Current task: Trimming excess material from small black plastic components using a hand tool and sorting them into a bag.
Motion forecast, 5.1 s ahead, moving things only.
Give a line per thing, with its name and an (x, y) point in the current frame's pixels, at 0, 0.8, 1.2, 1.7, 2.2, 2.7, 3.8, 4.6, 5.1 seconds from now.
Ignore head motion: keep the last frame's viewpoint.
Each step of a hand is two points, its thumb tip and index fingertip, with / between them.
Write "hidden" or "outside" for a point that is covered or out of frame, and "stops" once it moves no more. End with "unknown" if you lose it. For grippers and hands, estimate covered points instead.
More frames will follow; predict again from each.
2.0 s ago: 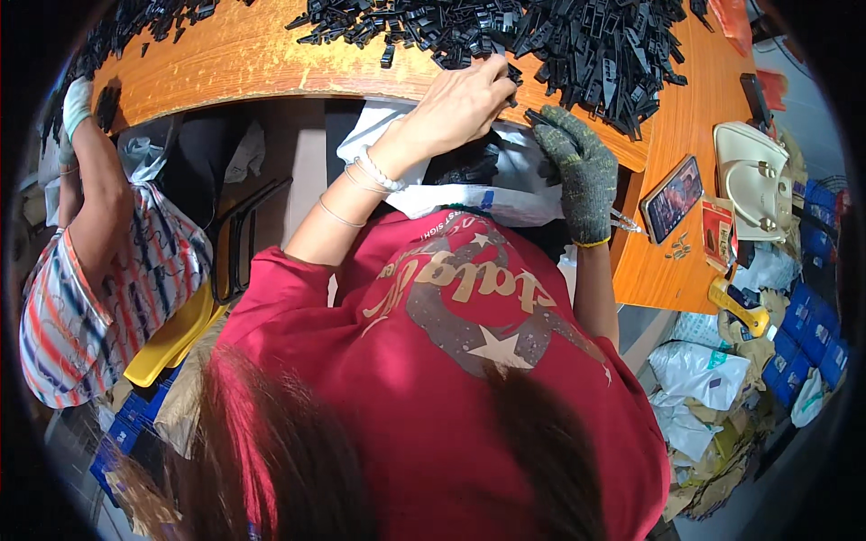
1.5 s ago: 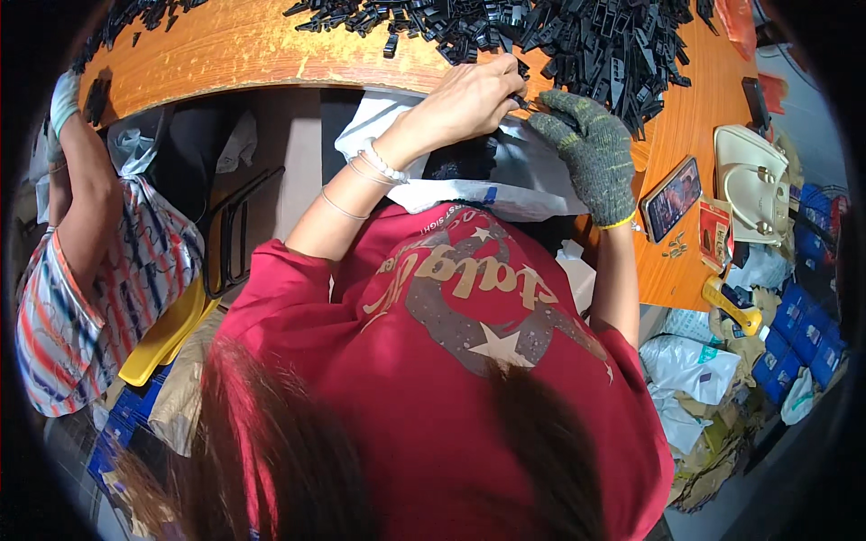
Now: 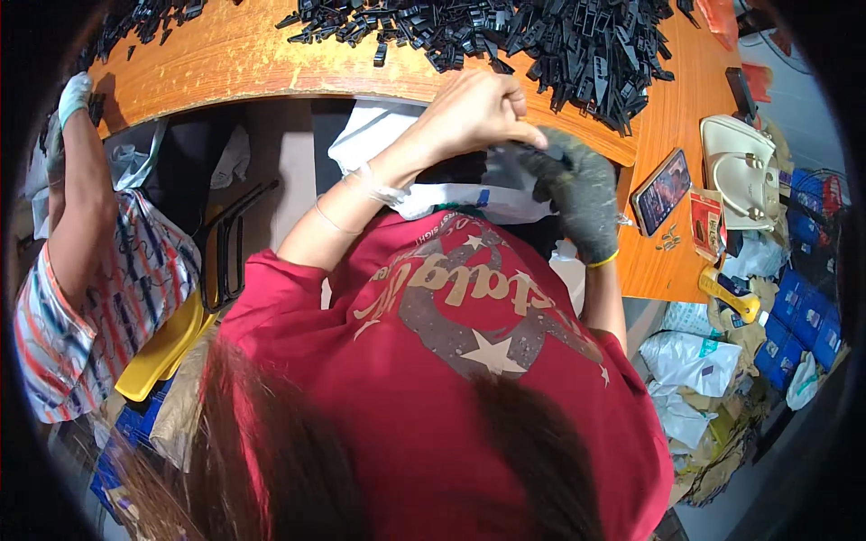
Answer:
black plastic clip body: hidden (533, 153) (548, 126) (541, 122) (533, 119) (518, 112) (553, 142) hidden hidden
small black plastic insert: hidden hidden (506, 79) (505, 100) (512, 111) (510, 112) (525, 141) hidden hidden
left hand: (546, 134)/(513, 118) (532, 125)/(523, 130) (498, 76)/(509, 60) (512, 106)/(509, 94) (510, 114)/(508, 100) (511, 119)/(517, 107) (539, 131)/(524, 123) (527, 118)/(513, 108) (522, 96)/(505, 84)
right hand: (534, 165)/(530, 145) (544, 144)/(548, 111) (543, 145)/(549, 113) (542, 148)/(540, 122) (541, 136)/(533, 116) (517, 123)/(527, 112) (543, 151)/(539, 127) (532, 150)/(530, 112) (550, 149)/(538, 122)

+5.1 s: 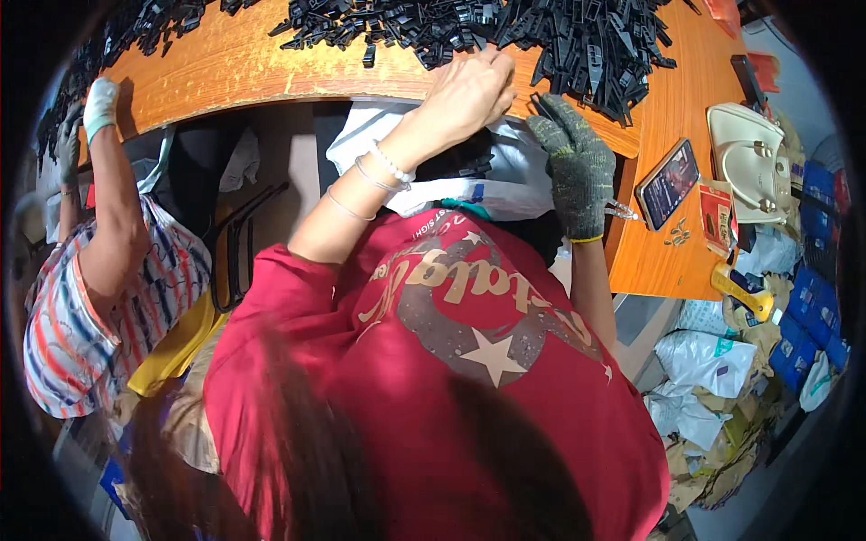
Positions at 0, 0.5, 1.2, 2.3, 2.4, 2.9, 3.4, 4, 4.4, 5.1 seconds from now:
black plastic clip body: (540, 107) (530, 105) (518, 105) (554, 146) (556, 148) hidden hidden hidden hidden hidden
small black plastic insert: hidden (513, 96) (505, 100) (528, 141) (532, 143) hidden hidden hidden hidden hidden
black plastic clip body: hidden hidden hidden hidden hidden hidden (522, 137) (525, 126) (514, 110) (528, 118)
left hand: (519, 89)/(501, 79) (510, 101)/(510, 88) (502, 106)/(504, 92) (532, 132)/(514, 141) (535, 136)/(511, 140) (561, 56)/(536, 57) (522, 121)/(507, 142) (487, 34)/(484, 27) (502, 78)/(500, 46) (484, 78)/(478, 64)
right hand: (550, 142)/(536, 114) (548, 132)/(529, 114) (514, 112)/(534, 103) (546, 160)/(532, 139) (544, 162)/(533, 140) (549, 152)/(541, 140) (536, 132)/(537, 96) (529, 146)/(532, 118) (523, 142)/(512, 121) (535, 150)/(526, 131)

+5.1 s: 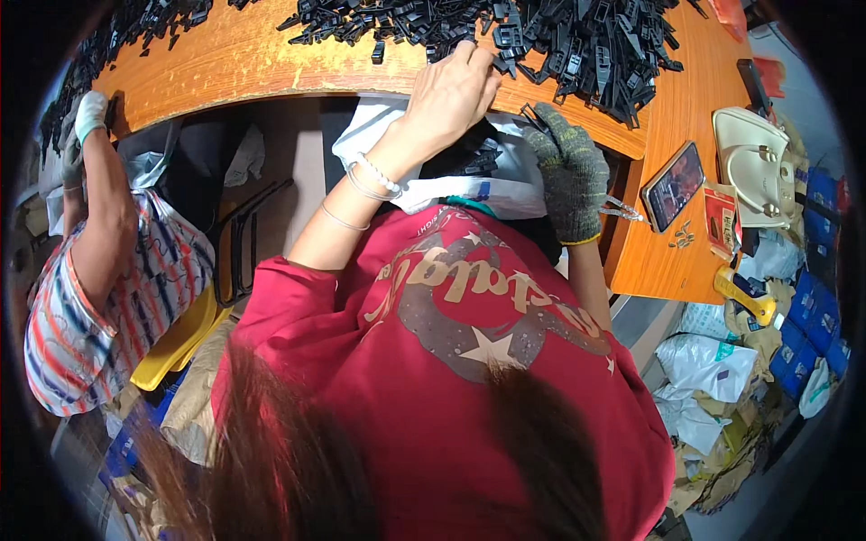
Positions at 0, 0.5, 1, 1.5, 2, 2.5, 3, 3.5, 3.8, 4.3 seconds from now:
black plastic clip body: (533, 118) (538, 119) (557, 122) (556, 115) (556, 116) (558, 123) (561, 131) (565, 141) (565, 144) hidden
small black plastic insert: hidden hidden (534, 100) (541, 102) (539, 108) (534, 116) (533, 124) (532, 135) (538, 141) hidden
left hand: (490, 77)/(484, 63) (508, 94)/(514, 78) (528, 104)/(523, 89) (533, 103)/(530, 90) (522, 105)/(530, 92) (523, 116)/(537, 106) (539, 117)/(539, 103) (532, 121)/(527, 116) (544, 129)/(518, 120) (569, 95)/(541, 87)
right hand: (540, 150)/(532, 131) (541, 147)/(535, 127) (560, 148)/(555, 130) (567, 149)/(555, 126) (564, 133)/(560, 111) (544, 120)/(556, 117) (550, 126)/(559, 117) (567, 153)/(552, 130) (558, 155)/(545, 135) (569, 151)/(563, 140)

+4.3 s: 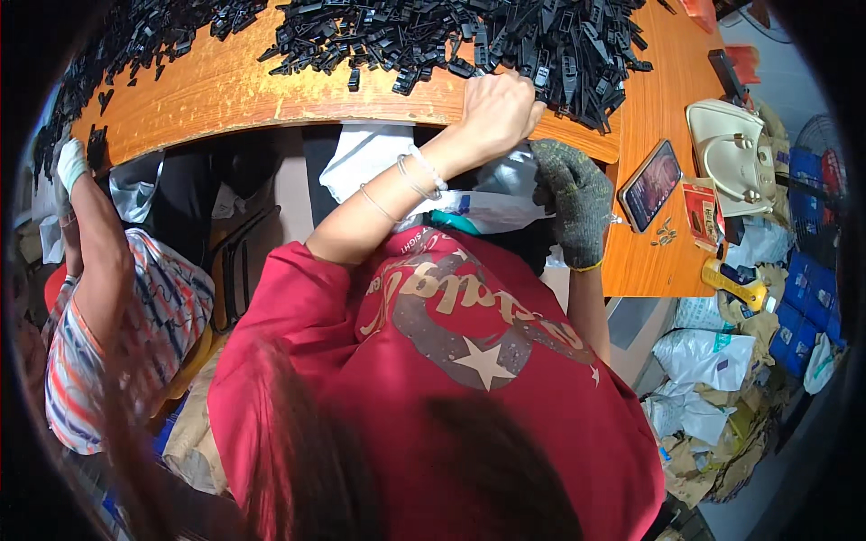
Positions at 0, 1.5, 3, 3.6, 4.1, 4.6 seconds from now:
black plastic clip body: hidden (529, 133) (533, 157) hidden hidden hidden
small black plastic insert: hidden (499, 104) (502, 144) hidden hidden hidden
left hand: (543, 107)/(516, 102) (483, 108)/(487, 94) (488, 133)/(491, 130) (506, 128)/(486, 119) (584, 116)/(576, 83) (521, 147)/(527, 139)
right hand: (545, 163)/(539, 152) (536, 161)/(524, 141) (521, 168)/(518, 139) (517, 172)/(510, 148) (535, 167)/(525, 161) (539, 158)/(533, 142)

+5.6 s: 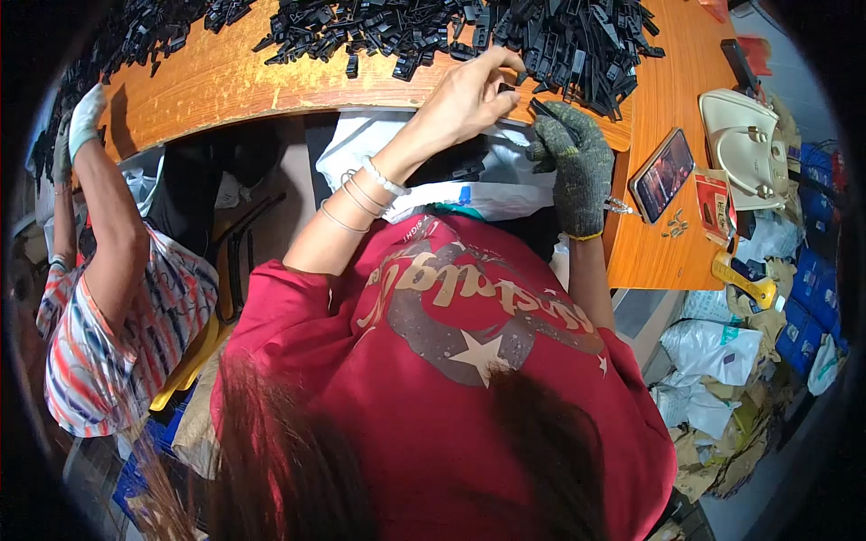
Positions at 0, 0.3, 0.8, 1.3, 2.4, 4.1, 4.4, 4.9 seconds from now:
black plastic clip body: (541, 110) (534, 115) (530, 113) (520, 112) (546, 144) hidden hidden hidden
small black plastic insert: (507, 87) (501, 96) (510, 107) (508, 109) (517, 134) hidden hidden hidden
black plastic clip body: hidden hidden hidden hidden hidden (556, 107) (530, 114) (520, 115)
left hand: (515, 96)/(511, 84) (508, 104)/(508, 94) (504, 110)/(503, 95) (502, 116)/(506, 104) (513, 117)/(516, 109) (470, 64)/(472, 46) (497, 109)/(498, 95) (501, 111)/(500, 98)
right hand: (550, 124)/(547, 112) (540, 135)/(537, 117) (531, 131)/(536, 107) (526, 118)/(532, 116) (542, 172)/(527, 140) (544, 140)/(535, 112) (547, 143)/(530, 123) (526, 130)/(530, 105)

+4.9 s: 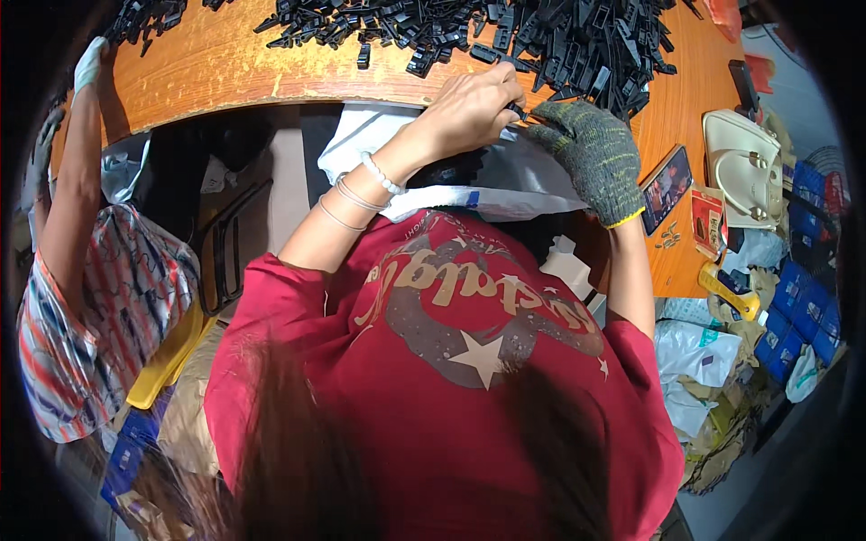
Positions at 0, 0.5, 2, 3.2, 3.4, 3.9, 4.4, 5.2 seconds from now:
black plastic clip body: hidden hidden hidden (559, 133) (535, 121) (534, 116) (542, 115) (532, 111)
left hand: (514, 114)/(514, 100) (509, 122)/(514, 109) (603, 121)/(576, 103) (531, 130)/(540, 120) (522, 110)/(525, 99) (523, 65)/(515, 54) (468, 24)/(466, 18) (503, 105)/(505, 92)
right hand: (538, 136)/(544, 111) (530, 131)/(536, 124) (563, 168)/(557, 154) (543, 147)/(556, 122) (540, 148)/(546, 127) (529, 154)/(535, 127) (543, 151)/(544, 130) (533, 151)/(538, 125)

